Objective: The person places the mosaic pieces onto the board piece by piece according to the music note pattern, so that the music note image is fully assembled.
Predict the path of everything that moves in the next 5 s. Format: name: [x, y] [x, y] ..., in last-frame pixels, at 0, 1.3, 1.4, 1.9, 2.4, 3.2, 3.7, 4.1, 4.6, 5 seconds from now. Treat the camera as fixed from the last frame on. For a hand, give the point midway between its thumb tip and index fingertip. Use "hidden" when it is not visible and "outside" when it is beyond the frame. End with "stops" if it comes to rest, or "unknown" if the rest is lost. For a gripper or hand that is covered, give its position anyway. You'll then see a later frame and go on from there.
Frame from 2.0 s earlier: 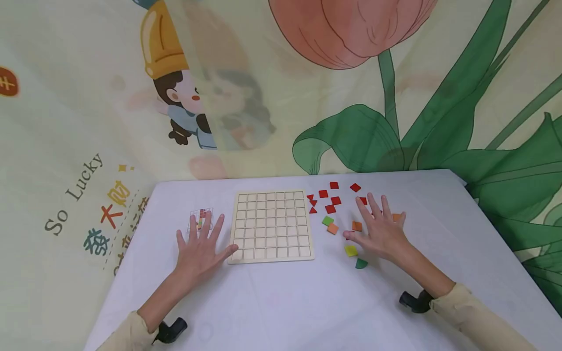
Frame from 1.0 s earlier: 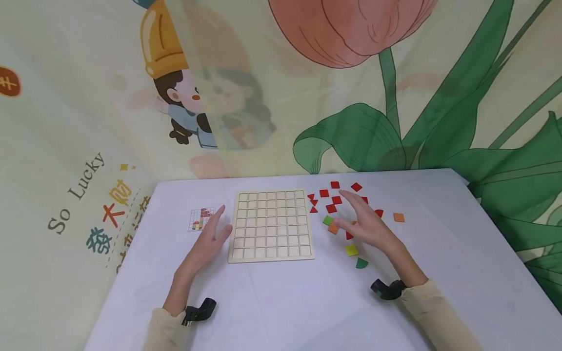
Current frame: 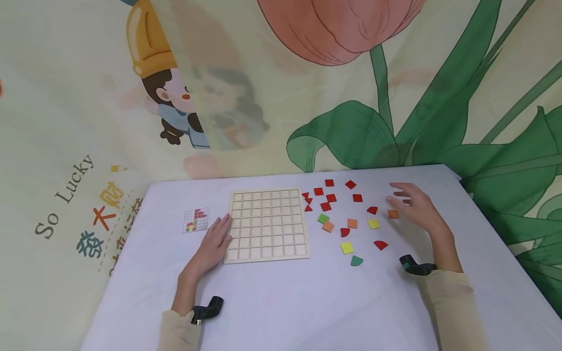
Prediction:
red square tile: [331, 198] [331, 198] [331, 198] [331, 198] [331, 198] [331, 198] [331, 197] [327, 190] [317, 189] [295, 192]
right hand: [387, 192] [380, 199] [374, 199] [347, 195] [328, 195] [330, 198] [330, 197] [325, 191] [315, 191] [293, 194]

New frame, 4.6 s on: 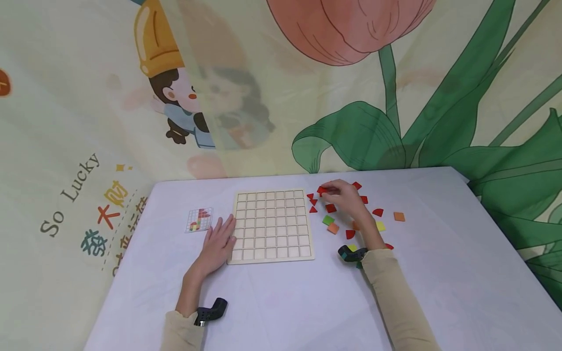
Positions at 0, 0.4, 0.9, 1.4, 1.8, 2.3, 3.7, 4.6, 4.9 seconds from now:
red square tile: [322, 190] [300, 193] [273, 194] stops
right hand: [320, 192] [298, 195] [272, 195] [267, 196] [267, 197] [266, 191] [328, 197] [327, 210] [325, 215]

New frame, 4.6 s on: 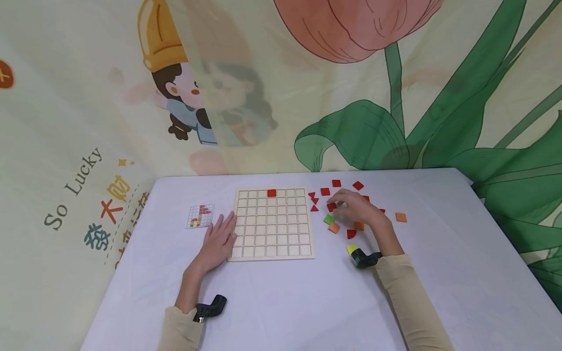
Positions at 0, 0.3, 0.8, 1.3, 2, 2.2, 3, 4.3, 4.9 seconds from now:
light green square tile: [329, 219] [329, 219] [329, 219] [328, 219] [330, 218] [330, 218] [321, 210] [270, 228] [271, 230]
right hand: [329, 209] [327, 214] [326, 218] [326, 220] [327, 221] [327, 222] [317, 215] [267, 231] [268, 232]

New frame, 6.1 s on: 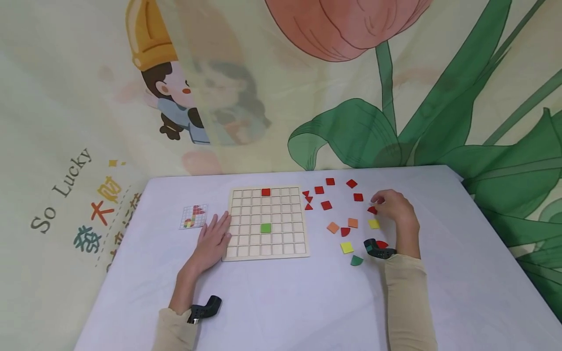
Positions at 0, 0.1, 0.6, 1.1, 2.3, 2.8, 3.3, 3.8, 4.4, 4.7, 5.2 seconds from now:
red quarter-circle tile: [372, 210] [372, 209] [372, 208] [360, 196] [282, 211] [272, 223] [265, 244] stops
right hand: [372, 208] [373, 210] [371, 213] [355, 200] [279, 216] [268, 228] [260, 252] stops

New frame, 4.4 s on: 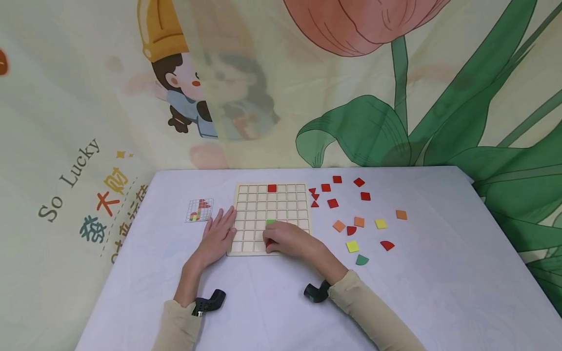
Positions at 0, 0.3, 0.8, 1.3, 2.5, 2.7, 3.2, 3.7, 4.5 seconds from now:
red square tile: [333, 203] [333, 203] [333, 203] [333, 203] [333, 203] [333, 203] [335, 193] [326, 189] [279, 200]
right hand: [265, 251] [268, 251] [269, 251] [270, 243] [335, 185] [334, 186] [331, 197] [322, 194] [276, 203]

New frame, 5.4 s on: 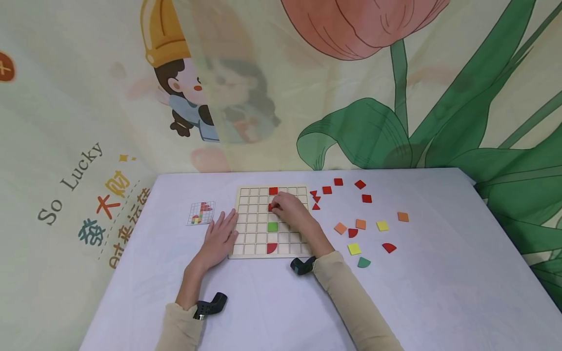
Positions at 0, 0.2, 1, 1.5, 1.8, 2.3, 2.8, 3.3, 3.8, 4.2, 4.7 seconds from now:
yellow square tile: [383, 225] [383, 225] [383, 225] [383, 225] [383, 225] [383, 226] [372, 214] [338, 225] [270, 240] [265, 246] [260, 251]
right hand: [270, 210] [269, 210] [334, 195] [377, 227] [378, 230] [380, 229] [371, 217] [336, 229] [271, 247] [263, 255] [261, 256]

